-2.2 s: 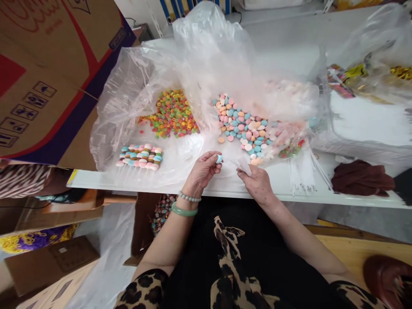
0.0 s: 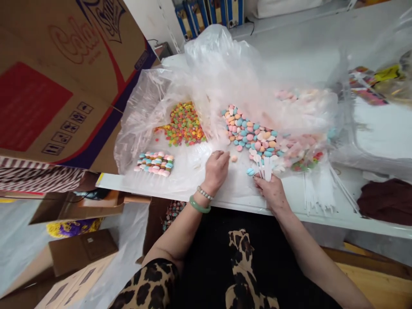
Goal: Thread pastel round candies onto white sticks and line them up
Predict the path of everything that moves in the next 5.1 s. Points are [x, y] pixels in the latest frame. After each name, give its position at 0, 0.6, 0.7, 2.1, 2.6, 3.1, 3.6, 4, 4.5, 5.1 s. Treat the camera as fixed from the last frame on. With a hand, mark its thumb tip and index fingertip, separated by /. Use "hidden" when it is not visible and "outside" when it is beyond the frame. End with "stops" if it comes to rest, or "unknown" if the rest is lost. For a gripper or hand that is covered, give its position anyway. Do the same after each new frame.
bunch of white sticks: [266, 170] [264, 169] [263, 168] [258, 170] [243, 181] [239, 185] [273, 168] [273, 167] [273, 167] [251, 178]
skewer with blue and pink candies: [250, 172] [250, 170] [249, 170] [242, 174] [230, 181] [227, 185] [256, 165] [257, 166] [257, 167] [239, 176]
pink round candy: hidden hidden hidden hidden hidden hidden hidden hidden [239, 162] [227, 161]
left hand: [226, 158]/[230, 155] [197, 148]/[201, 148] [199, 153]/[202, 154] [197, 154]/[198, 157] [217, 172]/[217, 174] [222, 178]/[221, 181] [237, 161]/[239, 159] [240, 148]/[243, 148] [240, 164]/[242, 168] [226, 157]/[228, 154]
right hand: [254, 178]/[256, 177] [252, 176]/[256, 176] [252, 176]/[255, 175] [247, 179]/[247, 178] [238, 186]/[235, 187] [236, 189]/[233, 191] [257, 174]/[259, 173] [259, 174]/[261, 174] [259, 174]/[261, 173] [247, 181]/[245, 182]

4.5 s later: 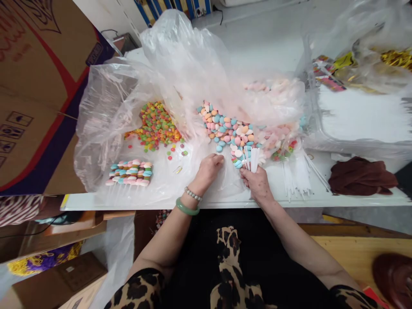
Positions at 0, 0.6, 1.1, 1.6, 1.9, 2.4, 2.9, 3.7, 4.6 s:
bunch of white sticks: [252, 160] [232, 174] [233, 174] [223, 173] [226, 173] [238, 164] [237, 166] [237, 165] [227, 179]
skewer with blue and pink candies: [238, 162] [220, 174] [220, 175] [220, 177] [217, 174] [224, 168] [222, 169] [222, 169] [212, 180]
pink round candy: [220, 160] [206, 160] [207, 167] [210, 168] [212, 170] [221, 165] [219, 166] [219, 166] [208, 177]
left hand: [221, 161]/[223, 165] [204, 157]/[207, 153] [207, 166]/[210, 160] [215, 169]/[220, 169] [211, 167]/[216, 166] [173, 163]/[174, 157] [177, 155]/[180, 154] [179, 157]/[183, 157] [195, 173]/[197, 173]
right hand: [240, 169]/[242, 168] [229, 178]/[227, 179] [229, 179]/[229, 182] [227, 179]/[225, 183] [224, 178]/[224, 181] [229, 175]/[231, 175] [227, 176]/[230, 175] [228, 177]/[231, 177] [222, 185]/[222, 188]

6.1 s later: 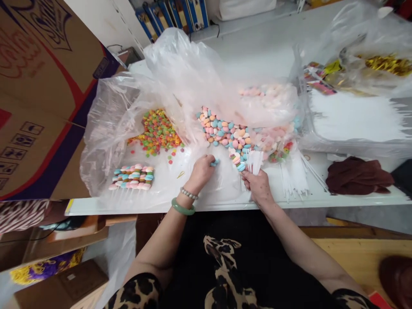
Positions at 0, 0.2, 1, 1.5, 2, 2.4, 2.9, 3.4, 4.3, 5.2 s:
bunch of white sticks: [255, 163] [254, 163] [253, 164] [239, 176] [229, 180] [228, 180] [221, 180] [202, 188] [163, 205] [208, 198]
skewer with blue and pink candies: [237, 160] [237, 161] [237, 161] [223, 173] [213, 176] [213, 176] [213, 177] [200, 180] [123, 182] [130, 178]
pink round candy: [236, 160] [236, 159] [235, 159] [221, 172] [212, 178] [212, 178] [210, 177] hidden hidden hidden
blue round candy: [214, 163] [214, 164] [209, 162] [205, 161] [198, 171] [200, 171] hidden hidden hidden hidden
left hand: [211, 166]/[216, 164] [212, 167]/[214, 165] [223, 165]/[226, 165] [205, 159]/[206, 155] [196, 167]/[199, 164] [197, 169]/[201, 164] [205, 170]/[210, 169] [183, 169]/[191, 165] [119, 192]/[125, 191] [131, 196]/[133, 195]
right hand: [242, 172]/[244, 171] [241, 172]/[243, 170] [241, 171]/[244, 170] [233, 180]/[233, 181] [224, 185]/[224, 188] stops

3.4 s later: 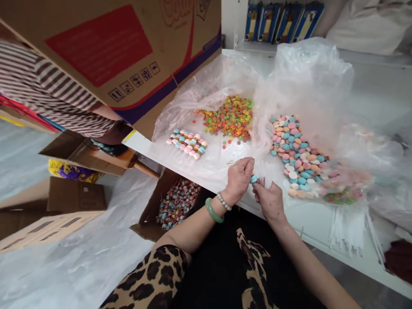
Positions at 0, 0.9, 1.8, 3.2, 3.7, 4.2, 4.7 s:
bunch of white sticks: [255, 186] [219, 180] [266, 198] [306, 182] [302, 185] [290, 194] [291, 194]
skewer with blue and pink candies: [252, 177] [180, 142] [184, 142] stops
left hand: [253, 161]/[257, 161] [179, 148]/[182, 150] [188, 157]/[186, 157] [277, 153]/[282, 144] [264, 177]/[266, 170] [262, 181]/[266, 178] [259, 177]/[264, 175]

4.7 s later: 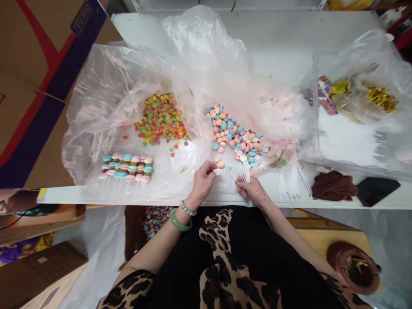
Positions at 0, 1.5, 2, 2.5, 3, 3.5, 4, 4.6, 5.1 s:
bunch of white sticks: [245, 177] [239, 178] [233, 178] [227, 174] [229, 171] [228, 170] [229, 169] [228, 175] [230, 181]
skewer with peach and pink candies: [232, 178] [225, 173] [219, 172] [220, 173] [218, 171] [218, 172] [218, 171] [217, 178] [220, 179]
left hand: [214, 174]/[217, 171] [216, 164]/[218, 159] [210, 163]/[214, 161] [218, 168]/[221, 166] [187, 170]/[189, 170] [173, 153]/[175, 153] [181, 152]/[183, 153] [180, 156]/[183, 152] [210, 168]/[208, 169]
right hand: [237, 183]/[238, 181] [235, 183]/[234, 185] [230, 182]/[232, 188] [228, 178]/[226, 183] [223, 176]/[222, 177] [222, 177]/[222, 177] [222, 177]/[222, 178] [222, 183]/[222, 184] [228, 184]/[225, 188]

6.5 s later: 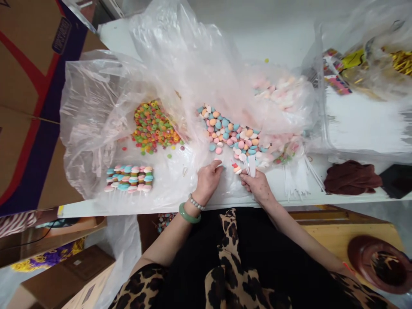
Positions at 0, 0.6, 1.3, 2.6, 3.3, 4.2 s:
bunch of white sticks: [251, 167] [251, 167] [244, 173] [234, 176] [241, 170] [233, 175]
skewer with peach and pink candies: [237, 168] [238, 168] [233, 173] [227, 175] [228, 172] [219, 175]
left hand: [220, 166]/[223, 163] [224, 171]/[229, 168] [218, 164]/[218, 157] [222, 168]/[226, 166] [182, 154]/[185, 151] [197, 164]/[196, 167]
right hand: [240, 174]/[241, 175] [241, 175]/[242, 175] [239, 179]/[239, 181] [237, 180]/[234, 185] [233, 178]/[232, 177] [228, 183]/[227, 183]

